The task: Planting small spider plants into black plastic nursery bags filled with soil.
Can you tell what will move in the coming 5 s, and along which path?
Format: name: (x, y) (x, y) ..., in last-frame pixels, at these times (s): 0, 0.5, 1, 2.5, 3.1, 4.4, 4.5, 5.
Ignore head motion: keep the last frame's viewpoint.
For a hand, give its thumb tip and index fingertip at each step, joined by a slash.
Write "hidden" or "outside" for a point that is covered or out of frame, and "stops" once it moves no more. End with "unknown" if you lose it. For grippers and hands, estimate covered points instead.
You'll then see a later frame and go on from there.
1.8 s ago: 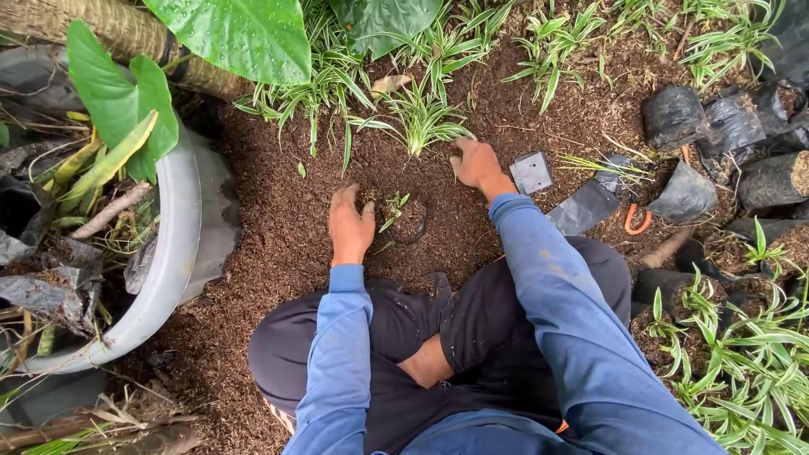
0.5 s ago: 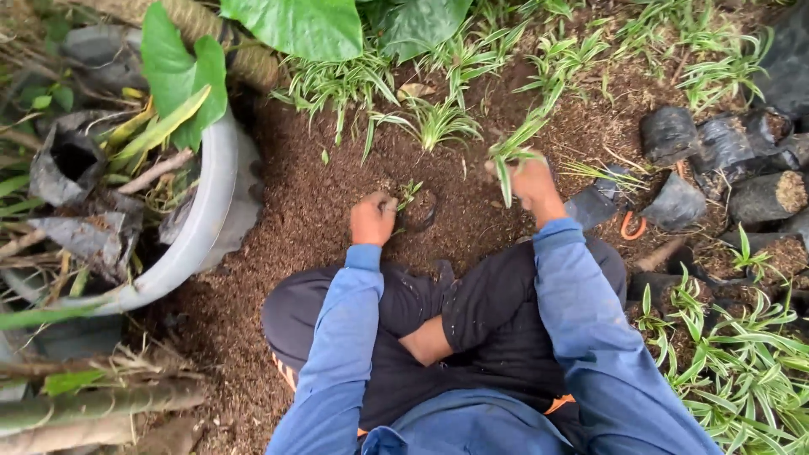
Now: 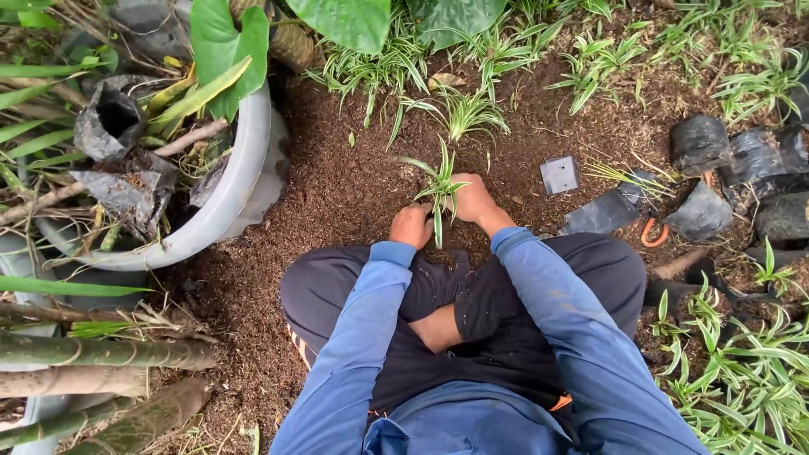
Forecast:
small variegated spider plant: (440, 188) (433, 200) (428, 208) (442, 202) stops
left hand: (432, 221)/(431, 206) (425, 214)/(418, 215) (420, 208)/(417, 207) (413, 182)/(409, 185) (413, 179)/(409, 183) (427, 182)/(420, 186) (431, 186)/(422, 186) (428, 191)/(420, 191)
right hand: (441, 196)/(444, 194) (438, 206)/(445, 204) (443, 203)/(447, 208) (500, 115)/(525, 81) (525, 150)/(523, 117) (455, 195)/(457, 186) stops

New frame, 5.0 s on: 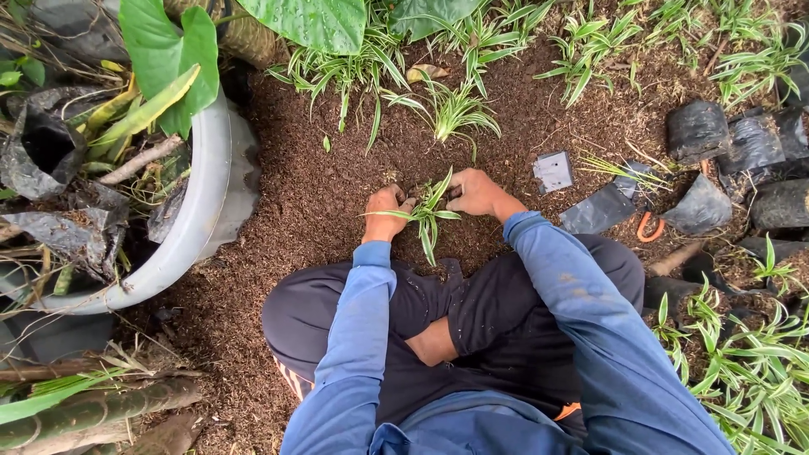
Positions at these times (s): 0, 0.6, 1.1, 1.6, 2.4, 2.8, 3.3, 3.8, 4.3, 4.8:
left hand: (411, 202)/(402, 201) (409, 191)/(399, 191) (406, 182)/(396, 186) (406, 181)/(396, 185) (406, 182)/(398, 188) (406, 181)/(398, 186) (404, 184)/(394, 188) (394, 189)/(387, 193) (399, 201)/(398, 191) (396, 182)/(380, 164)
right hand: (444, 208)/(440, 191) (550, 133)/(555, 138) (570, 104)/(595, 96) (624, 99)/(658, 94) (493, 90)/(501, 71) (480, 96)/(493, 72) (487, 121)/(486, 111) (518, 135)/(526, 135) (467, 205)/(462, 187) (465, 191)/(463, 174)

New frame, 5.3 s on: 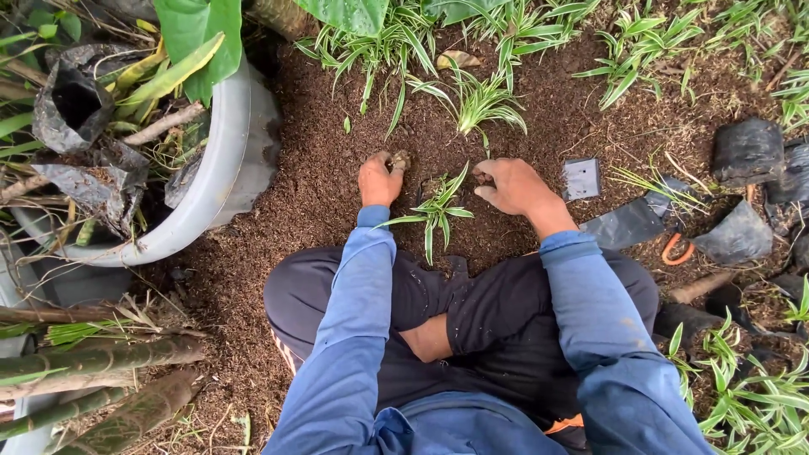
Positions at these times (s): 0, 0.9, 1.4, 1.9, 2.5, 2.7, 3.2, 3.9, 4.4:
small variegated spider plant: (437, 211) (437, 211) (447, 215) (450, 222) (443, 212) (444, 211) (441, 182) stops
left hand: (403, 164)/(389, 157) (422, 227)/(404, 197) (461, 242)/(438, 204) (459, 245)/(442, 206) (426, 235)/(415, 170) (439, 227)/(444, 158) (453, 195)/(448, 183) (450, 192)/(447, 183) (445, 191)/(447, 182)
right hand: (477, 190)/(477, 169) (474, 173)/(475, 162) (436, 183)/(428, 168) (434, 199)/(426, 191) (491, 159)/(485, 145) (496, 197)/(493, 186) (447, 224)/(447, 214) (504, 192)/(515, 173) (509, 202)/(519, 194)

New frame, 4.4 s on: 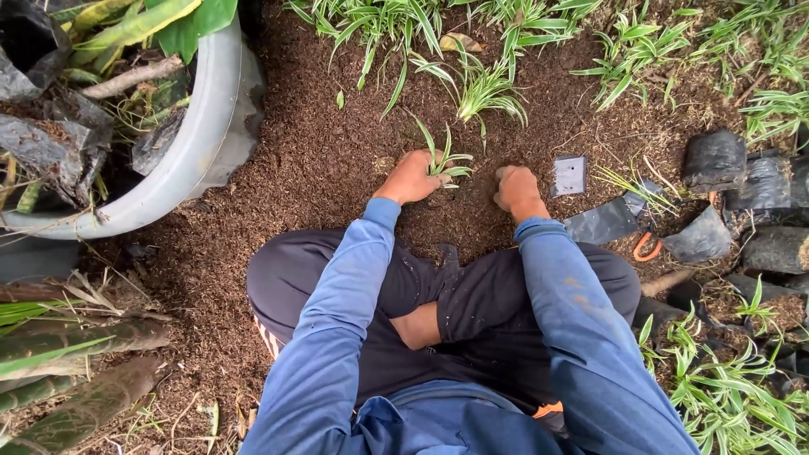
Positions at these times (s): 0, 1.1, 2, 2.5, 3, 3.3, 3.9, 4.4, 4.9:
small variegated spider plant: (441, 164) (448, 165) (449, 185) (449, 185) (456, 188) (442, 171) (433, 166) (436, 189) (436, 189)
left hand: (445, 179)/(446, 169) (446, 175)/(438, 158) (415, 198)/(424, 177) (427, 199)/(431, 151) (450, 207)/(467, 144) (432, 184)/(447, 172) (440, 177)/(437, 165) (411, 207)/(413, 185) (410, 185)/(405, 183)
right hand: (498, 194)/(508, 186) (440, 211)/(440, 194) (460, 218)/(458, 200) (480, 219)/(504, 180) (482, 185)/(491, 184) (476, 178)/(481, 163) (446, 215)/(444, 208) (454, 191)/(451, 176) (470, 198)/(477, 191)

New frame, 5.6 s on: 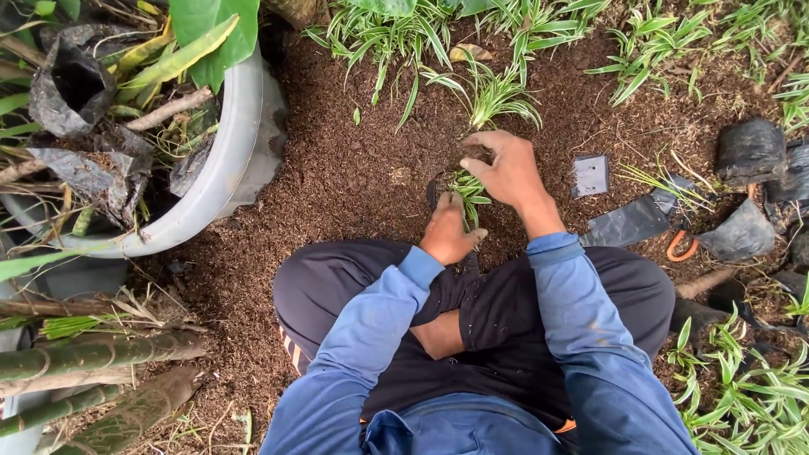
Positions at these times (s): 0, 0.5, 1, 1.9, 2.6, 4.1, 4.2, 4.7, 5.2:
small variegated spider plant: (466, 193) (477, 224) (464, 199) (471, 213) (462, 204) stops
left hand: (485, 229)/(458, 196) (498, 246)/(470, 212) (441, 224)/(445, 190) (452, 209)/(463, 194) (431, 176)/(422, 172) (423, 181)/(413, 182) (406, 192)/(413, 158) (727, 379)/(677, 333) outside/(763, 427)
right hand: (467, 160)/(466, 141) (448, 190)/(434, 178) (486, 155)/(481, 142) (465, 178)/(451, 167) (470, 169)/(476, 166) (487, 173)/(492, 171) (495, 178)/(504, 144) (557, 208)/(567, 183) (529, 199)/(530, 171)

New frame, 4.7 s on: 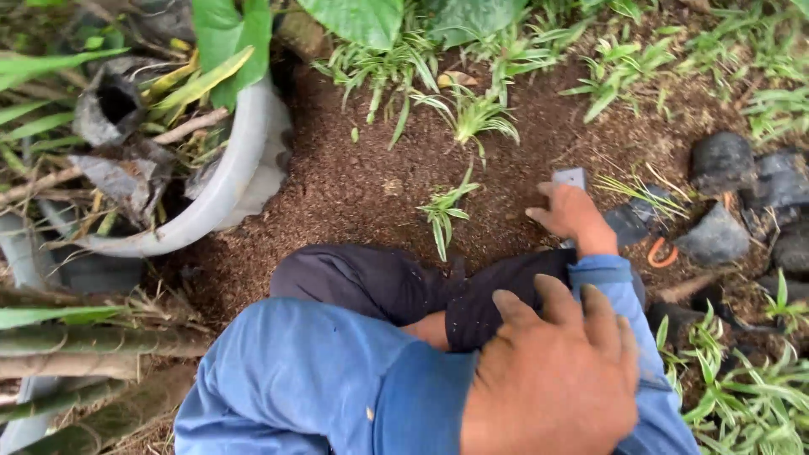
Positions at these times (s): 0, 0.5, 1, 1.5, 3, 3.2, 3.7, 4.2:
left hand: (620, 317)/(583, 283) (701, 410)/(675, 376) (665, 371)/(638, 352) (715, 322)/(689, 276) (404, 186)/(395, 178) (423, 186)/(418, 179) (427, 179)/(427, 181) (429, 195)/(417, 203)
right hand: (528, 212)/(538, 189) (502, 203)/(504, 180) (501, 200)/(504, 175) (501, 203)/(506, 177) (478, 190)/(475, 176) (468, 193)/(457, 178) (458, 198)/(435, 183) (464, 202)/(464, 197)

